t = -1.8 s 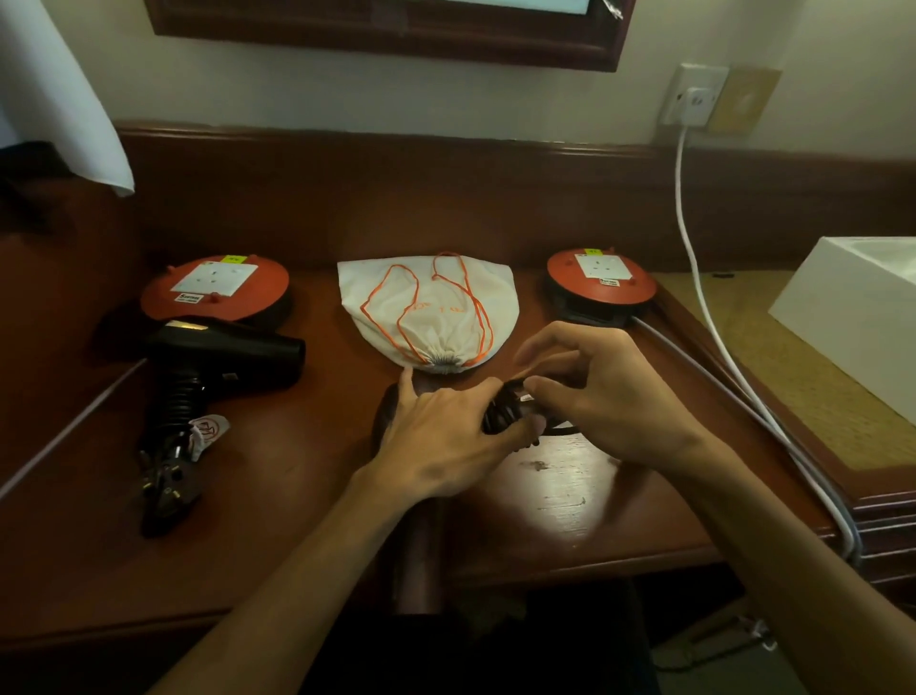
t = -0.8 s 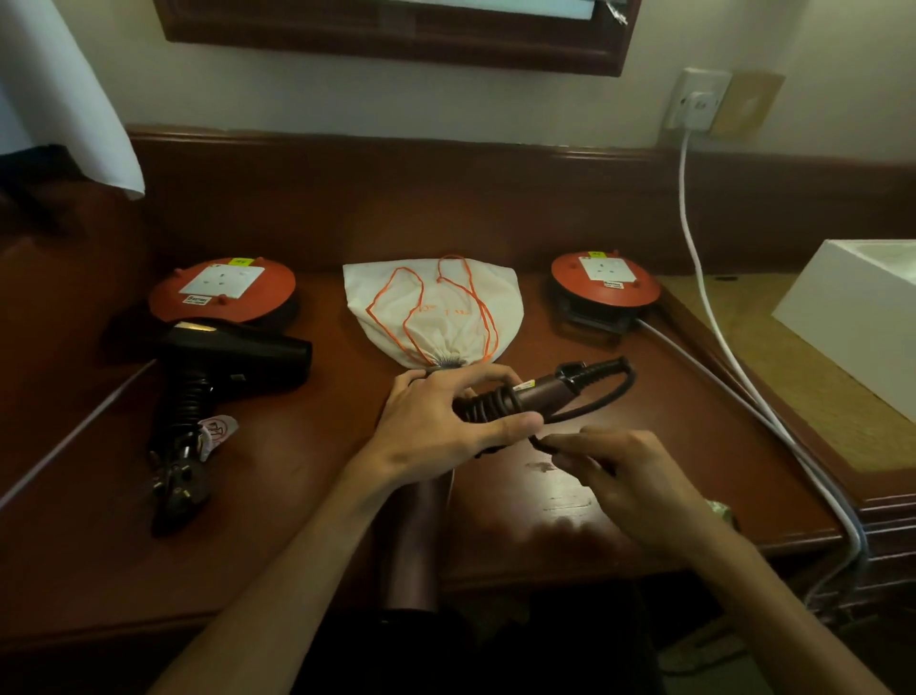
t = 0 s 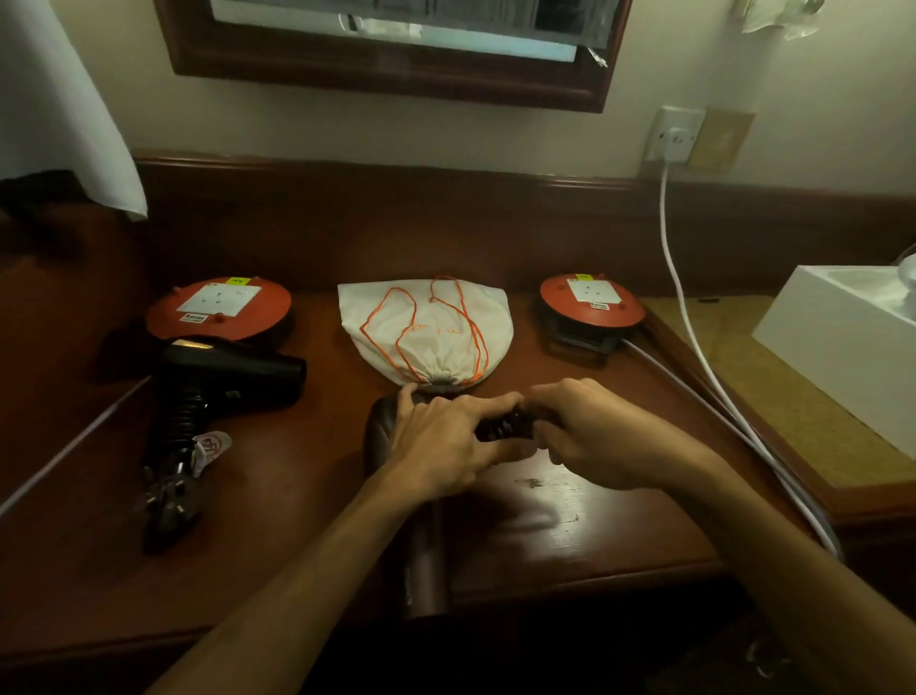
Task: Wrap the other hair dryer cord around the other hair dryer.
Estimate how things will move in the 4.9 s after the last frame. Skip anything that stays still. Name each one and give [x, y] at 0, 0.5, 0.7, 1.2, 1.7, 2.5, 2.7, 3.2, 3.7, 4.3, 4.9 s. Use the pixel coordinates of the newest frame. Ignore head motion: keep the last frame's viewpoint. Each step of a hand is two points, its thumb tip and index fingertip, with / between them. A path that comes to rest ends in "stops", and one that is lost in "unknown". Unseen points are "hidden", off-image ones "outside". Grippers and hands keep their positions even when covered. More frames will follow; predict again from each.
metallic purple hair dryer: [424, 494] [414, 478] [413, 478] [416, 484] [411, 488] [410, 485] [411, 487] [409, 474] [424, 471] [419, 461] [419, 469]
left hand: [539, 432]/[531, 389] [528, 411]/[523, 395] [508, 398]/[500, 370] [515, 415]/[510, 381] [515, 426]/[512, 394] [506, 410]/[486, 377] [507, 410]/[484, 380] [512, 386]/[485, 388] [522, 363]/[513, 360] [528, 381]/[527, 404] [532, 425]/[534, 408]
right hand: [532, 420]/[525, 437] [530, 466]/[520, 435] [593, 423]/[573, 461] [487, 456]/[454, 497] [502, 468]/[470, 496] [556, 430]/[560, 414] [558, 429]/[566, 413] [547, 406]/[559, 374] [557, 397]/[550, 366] [550, 443]/[550, 402] [549, 474]/[556, 420]

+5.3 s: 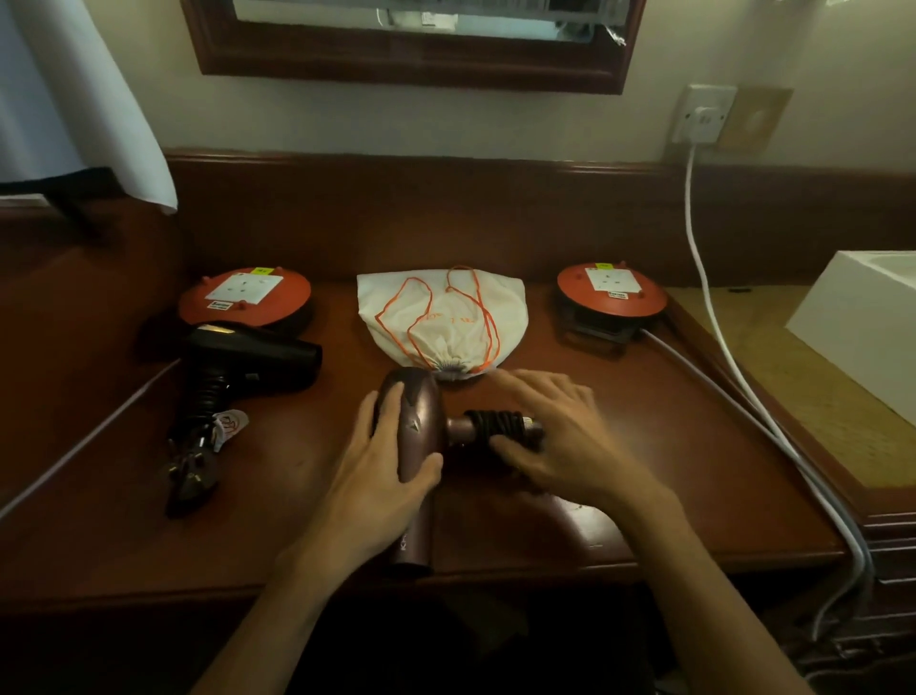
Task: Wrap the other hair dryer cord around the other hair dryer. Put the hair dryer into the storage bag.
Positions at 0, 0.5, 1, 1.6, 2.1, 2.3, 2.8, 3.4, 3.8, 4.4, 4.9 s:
metallic purple hair dryer: [432, 444] [542, 401] [647, 362] [650, 365] stops
left hand: [442, 453]/[399, 377] [538, 418]/[535, 363] [606, 370]/[649, 323] [438, 359]/[419, 339] [443, 362]/[425, 355] [433, 348]/[422, 345] [398, 349]/[411, 351] [399, 346]/[412, 320] [373, 333]/[380, 323] [363, 335]/[377, 304] [349, 361]/[361, 299]
right hand: [495, 440]/[488, 366] [561, 436]/[571, 363] [646, 381]/[688, 338] [609, 334]/[642, 319] [446, 364]/[441, 352] [442, 352]/[446, 341] [457, 337]/[449, 335] [461, 346]/[454, 323] [474, 330]/[464, 323] [483, 336]/[496, 298] [490, 344]/[501, 306]

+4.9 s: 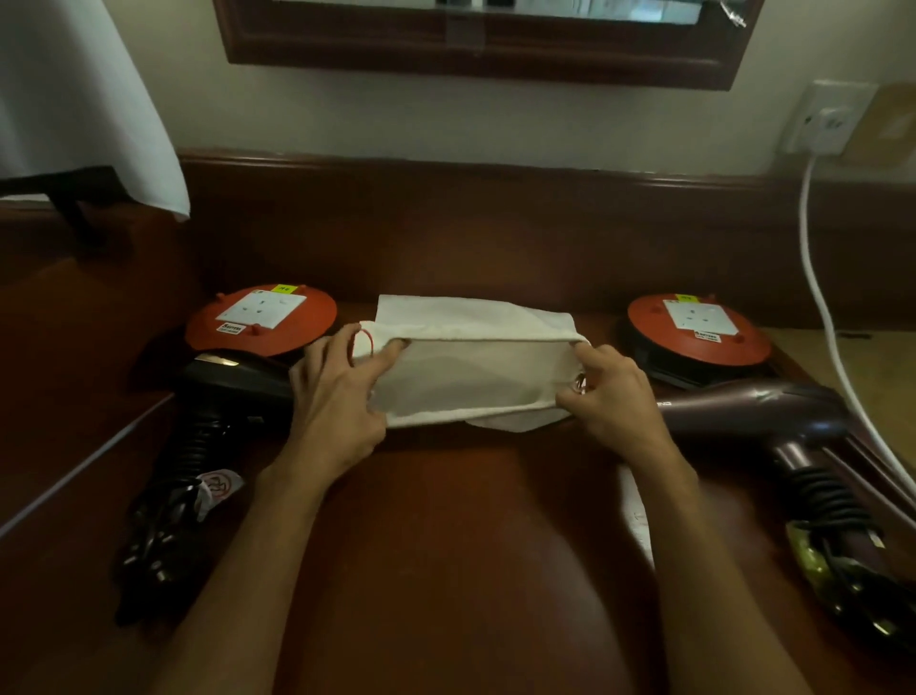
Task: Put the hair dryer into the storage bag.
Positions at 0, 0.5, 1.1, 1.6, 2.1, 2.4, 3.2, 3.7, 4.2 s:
metallic purple hair dryer: [776, 433] [776, 433] [776, 433] [776, 433] [778, 443] [780, 462] [579, 478] [570, 440] [562, 407]
white drawstring storage bag: [475, 360] [470, 368] [469, 386] [472, 415] [471, 405] [476, 404] [474, 421] [499, 453] [495, 442]
left hand: [374, 406]/[394, 330] [359, 399]/[369, 384] [334, 444]/[338, 418] [501, 495]/[499, 473] [545, 458]/[546, 453] [546, 432]/[545, 428] [554, 404]/[566, 397] [630, 399]/[639, 391] [635, 325]/[642, 317]
right hand: [550, 394]/[564, 346] [572, 374]/[573, 358] [599, 442]/[595, 443] [704, 473]/[706, 434] [776, 480]/[800, 406] [781, 510]/[810, 430] [610, 537]/[613, 437] [550, 452]/[555, 408] [526, 433]/[537, 397]

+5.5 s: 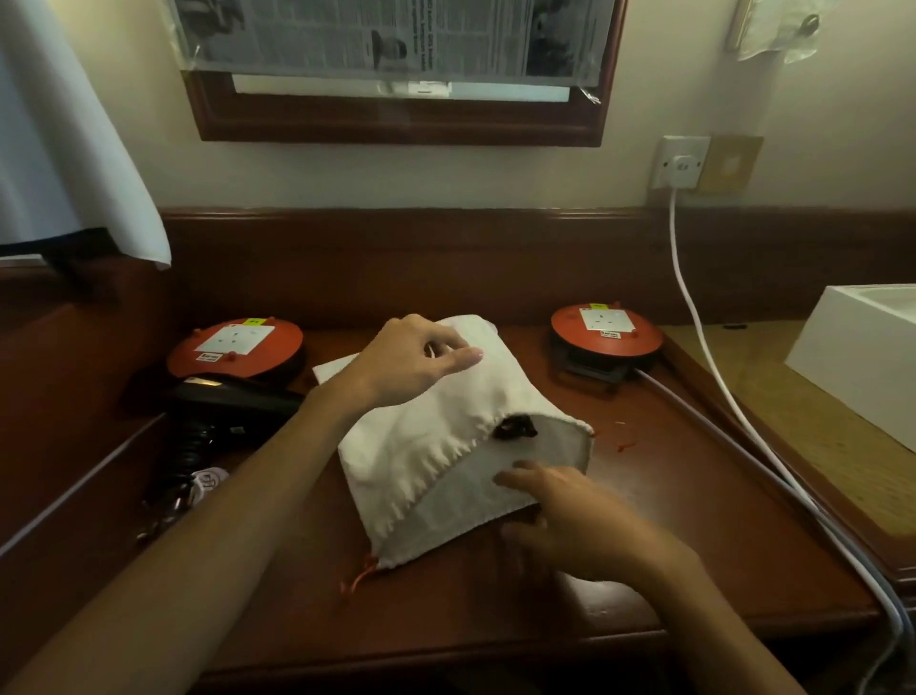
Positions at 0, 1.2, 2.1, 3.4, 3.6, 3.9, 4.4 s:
black hair dryer: [205, 428] [205, 428] [205, 428] [331, 388] [422, 397] [484, 413] [534, 430]
white drawstring storage bag: [451, 430] [420, 409] [404, 402] [419, 452] [419, 452] [419, 452] [414, 437]
left hand: [480, 349]/[472, 359] [436, 423]/[415, 384] [385, 423]/[370, 384] [327, 413]/[299, 378] [420, 437]/[401, 404] [443, 431]/[434, 418] [429, 476]/[418, 473]
right hand: [503, 525]/[488, 471] [457, 396]/[461, 382] [454, 403]/[452, 368] [385, 440]/[368, 440] [434, 417]/[403, 417] [496, 431]/[465, 433] [523, 450]/[514, 431]

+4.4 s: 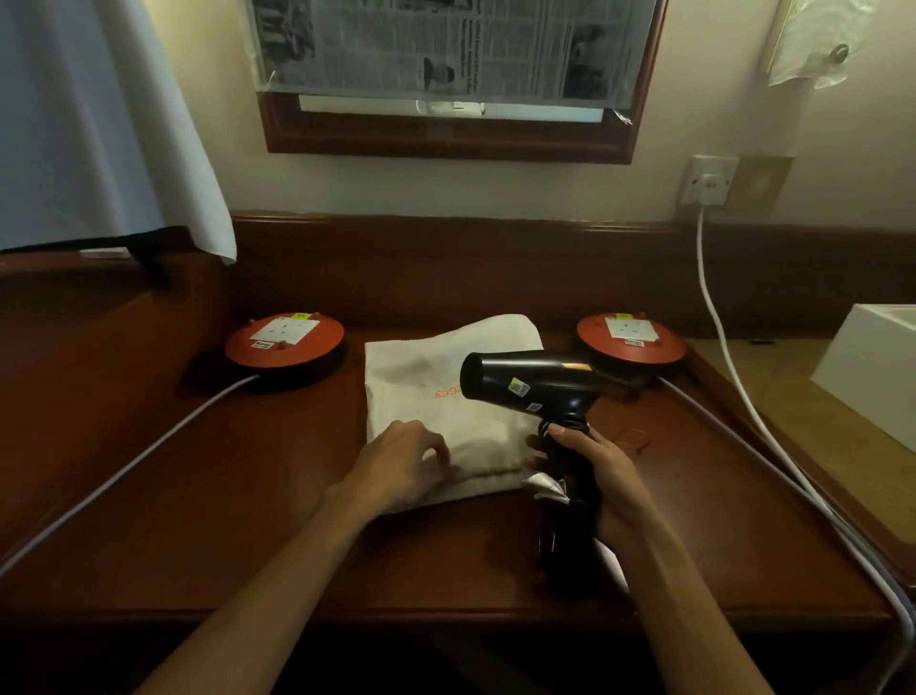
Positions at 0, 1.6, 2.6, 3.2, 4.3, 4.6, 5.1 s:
black hair dryer: [558, 420] [481, 444] [462, 466] [455, 450] hidden hidden hidden
white drawstring storage bag: [455, 408] [500, 392] [511, 392] [496, 372] [453, 407] [446, 422] [440, 425]
left hand: [458, 459]/[447, 457] [447, 351]/[446, 343] [457, 378]/[459, 370] [460, 398]/[461, 386] [352, 482]/[333, 452] [304, 483]/[297, 495] [366, 475]/[353, 448]
right hand: [547, 435]/[539, 422] [494, 500]/[471, 426] [423, 431]/[440, 416] [449, 475]/[460, 431] [593, 481]/[595, 490] [614, 481]/[617, 490] [561, 473]/[567, 456]

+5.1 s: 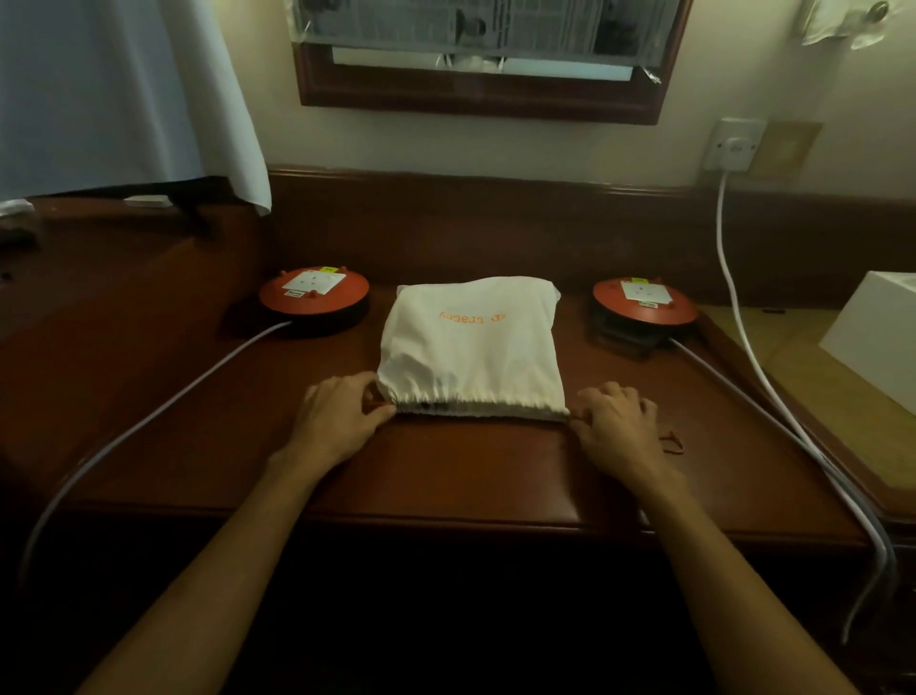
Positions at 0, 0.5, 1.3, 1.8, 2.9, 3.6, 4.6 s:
white drawstring storage bag: [472, 347] [473, 344] [481, 306] [477, 273] [470, 342] [473, 348] [476, 328]
left hand: [395, 408]/[383, 385] [343, 406]/[339, 409] [426, 274]/[424, 289] [362, 190]/[359, 209] [365, 324]/[356, 343] [475, 253]/[458, 226] [470, 291]/[452, 271]
right hand: [573, 415]/[579, 401] [613, 417]/[616, 422] [550, 285]/[541, 307] [599, 213]/[594, 233] [635, 350]/[636, 359] [519, 285]/[530, 265] [481, 294]/[498, 274]

